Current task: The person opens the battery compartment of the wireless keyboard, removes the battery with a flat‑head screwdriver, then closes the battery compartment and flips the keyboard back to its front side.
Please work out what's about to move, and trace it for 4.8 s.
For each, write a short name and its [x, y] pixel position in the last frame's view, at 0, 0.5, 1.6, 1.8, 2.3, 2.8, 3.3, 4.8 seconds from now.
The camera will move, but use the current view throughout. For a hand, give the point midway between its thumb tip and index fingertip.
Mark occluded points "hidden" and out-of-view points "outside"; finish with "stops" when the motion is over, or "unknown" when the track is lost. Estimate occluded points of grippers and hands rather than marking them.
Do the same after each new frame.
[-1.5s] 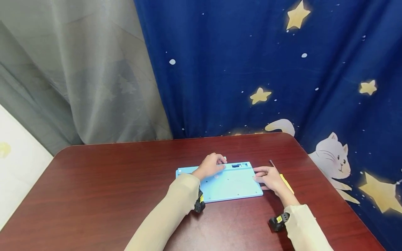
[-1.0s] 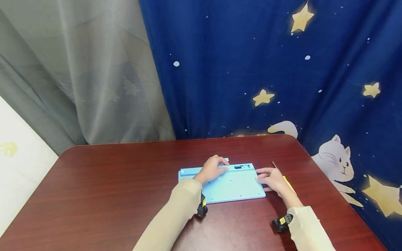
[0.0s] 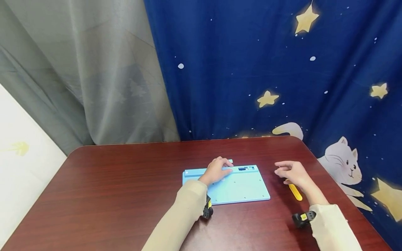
yellow-handled flat-head screwdriver: [291, 185] [291, 185] [289, 181] [289, 181] [284, 179] [277, 176] [272, 174] [265, 167]
right hand: [273, 169] [287, 173] [289, 186] [288, 186] [284, 184] [277, 180] [272, 177] [266, 168]

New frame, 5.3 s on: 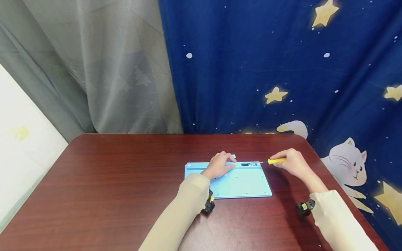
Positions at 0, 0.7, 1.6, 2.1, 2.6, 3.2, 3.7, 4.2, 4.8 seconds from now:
yellow-handled flat-head screwdriver: [269, 162] [269, 160] [266, 157] [259, 156] [258, 156] [266, 157] stops
right hand: [270, 162] [270, 159] [266, 156] [259, 153] [257, 152] [267, 157] stops

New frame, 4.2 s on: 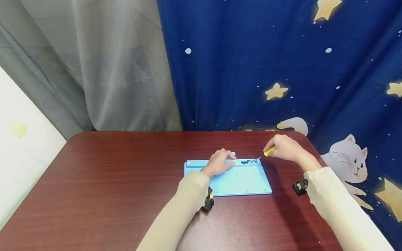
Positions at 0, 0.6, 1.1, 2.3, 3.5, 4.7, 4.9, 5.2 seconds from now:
right hand: [265, 153] [264, 153] [257, 150] [267, 155] [266, 153] [261, 151] stops

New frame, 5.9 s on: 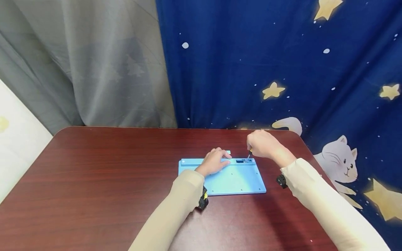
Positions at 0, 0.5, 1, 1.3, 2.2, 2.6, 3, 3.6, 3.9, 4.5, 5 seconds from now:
yellow-handled flat-head screwdriver: [250, 153] [261, 155] [264, 158] [266, 159] [268, 167] [274, 168] [279, 171] [278, 176] [279, 178] [279, 178] [273, 164]
left hand: [227, 160] [227, 160] [227, 160] [227, 160] [235, 160] [240, 163] stops
right hand: [249, 149] [260, 154] [263, 158] [264, 160] [267, 170] [273, 172] [277, 175] stops

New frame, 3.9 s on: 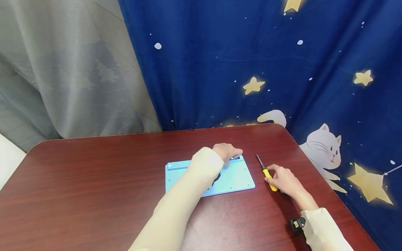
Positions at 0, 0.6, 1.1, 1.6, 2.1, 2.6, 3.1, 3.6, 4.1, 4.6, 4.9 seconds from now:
yellow-handled flat-head screwdriver: [266, 172] [265, 172] [258, 159] stops
small black battery: [230, 159] [232, 158] [231, 158] [230, 157] [229, 155] [229, 151] [221, 148] [207, 151] [199, 154] [196, 155] [196, 156]
left hand: [227, 162] [228, 162] [228, 160] [227, 158] [227, 157] [227, 152] [219, 150] [206, 151] [197, 155] [193, 155] [193, 156]
right hand: [264, 175] [263, 175] [265, 173] [250, 167] [236, 172] stops

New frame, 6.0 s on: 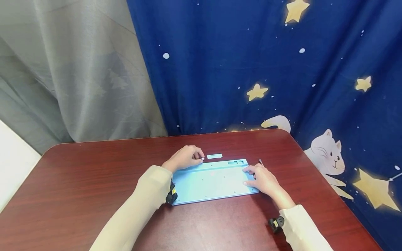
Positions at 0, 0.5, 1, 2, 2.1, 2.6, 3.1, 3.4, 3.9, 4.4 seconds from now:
right hand: [241, 177] [241, 178] [240, 175] [218, 155] [216, 154] [212, 153] stops

